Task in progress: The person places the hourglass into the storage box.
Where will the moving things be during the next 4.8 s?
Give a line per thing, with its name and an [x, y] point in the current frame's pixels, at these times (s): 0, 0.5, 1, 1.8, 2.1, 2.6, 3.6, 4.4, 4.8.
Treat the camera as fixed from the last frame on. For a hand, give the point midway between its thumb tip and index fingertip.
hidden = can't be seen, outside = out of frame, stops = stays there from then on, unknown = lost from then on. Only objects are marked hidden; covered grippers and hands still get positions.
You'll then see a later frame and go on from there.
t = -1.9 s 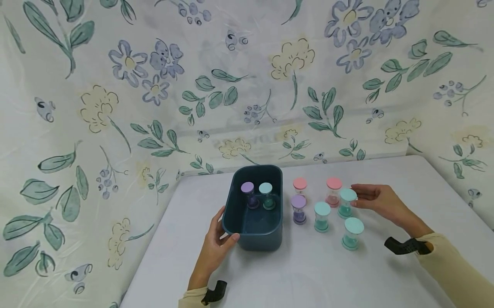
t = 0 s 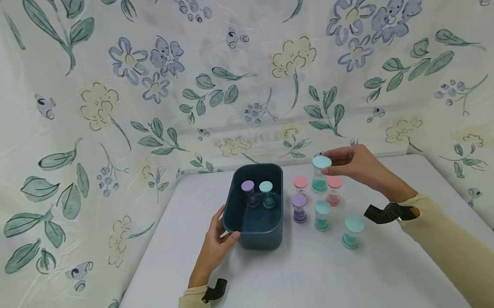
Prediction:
teal hourglass: [320, 175] [302, 169] [279, 170] [256, 182] [250, 189] [249, 197] [247, 207] stops
right hand: [307, 164] [288, 158] [265, 160] [241, 173] [233, 180] [233, 191] [231, 201] [240, 181] [264, 165]

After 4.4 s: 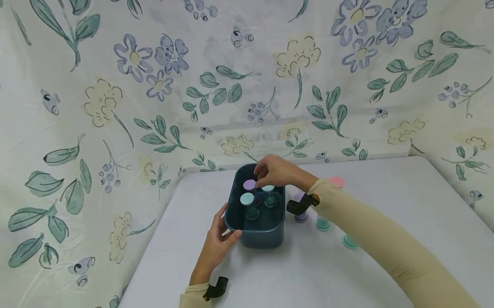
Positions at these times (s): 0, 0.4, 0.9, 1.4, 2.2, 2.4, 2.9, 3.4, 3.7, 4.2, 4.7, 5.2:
teal hourglass: [350, 240] [350, 240] [350, 240] [350, 240] [350, 240] [350, 240] [350, 240] [357, 228] [356, 229] [350, 218] [339, 203] [323, 188]
right hand: [243, 180] [267, 164] [303, 162] [329, 177] [342, 205] [343, 210] [343, 220] [342, 224] [341, 224] [338, 215] [329, 200] [313, 183]

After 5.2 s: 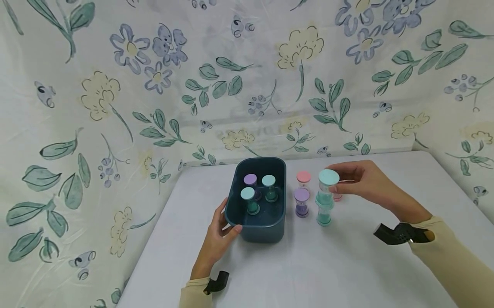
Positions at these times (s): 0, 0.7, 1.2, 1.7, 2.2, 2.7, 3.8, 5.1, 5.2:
teal hourglass: [326, 188] [298, 172] [276, 171] [265, 176] [262, 187] [260, 196] [264, 201] stops
right hand: [314, 179] [285, 163] [262, 162] [248, 167] [245, 180] [243, 190] [251, 197] [258, 180] [263, 176]

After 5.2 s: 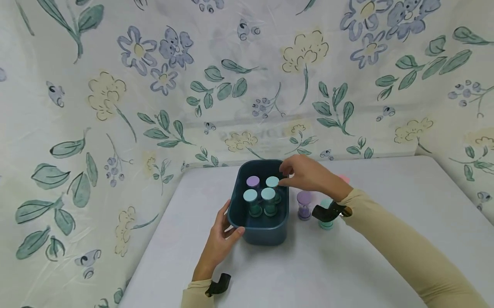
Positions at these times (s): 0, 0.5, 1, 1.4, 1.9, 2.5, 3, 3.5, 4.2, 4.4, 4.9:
pink hourglass: [344, 180] [344, 180] [344, 180] [344, 180] [340, 190] [339, 190] [342, 190] [343, 188] [341, 184] [340, 182] [324, 177]
right hand: [267, 178] [303, 171] [334, 166] [335, 174] [328, 179] [326, 180] [328, 179] [328, 176] [327, 172] [326, 170] [311, 164]

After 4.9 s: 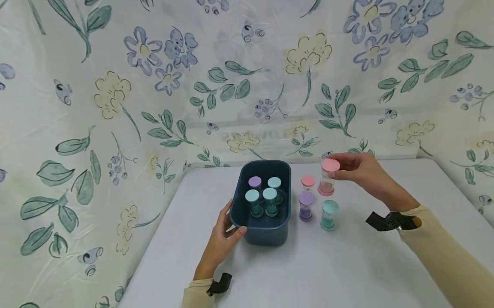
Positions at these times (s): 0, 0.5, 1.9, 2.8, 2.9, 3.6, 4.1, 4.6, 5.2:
pink hourglass: [328, 177] [303, 175] [254, 212] [252, 217] stops
right hand: [314, 165] [288, 163] [237, 205] [237, 212] [237, 213] [241, 210] [277, 185] [311, 189] [312, 204]

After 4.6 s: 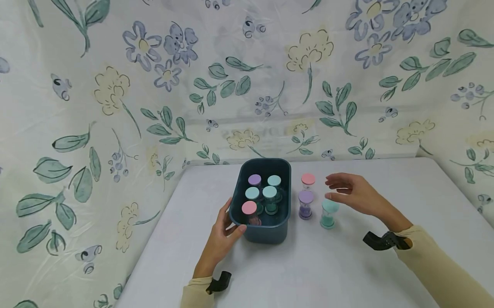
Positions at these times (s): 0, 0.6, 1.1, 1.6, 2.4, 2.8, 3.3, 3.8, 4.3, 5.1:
teal hourglass: [329, 213] [328, 214] [329, 213] [329, 213] [329, 214] [329, 214] [327, 205] [319, 195] [307, 186] [272, 189]
right hand: [312, 186] [312, 202] [312, 205] [313, 206] [317, 206] [316, 204] [315, 195] [306, 185] [294, 175] [258, 179]

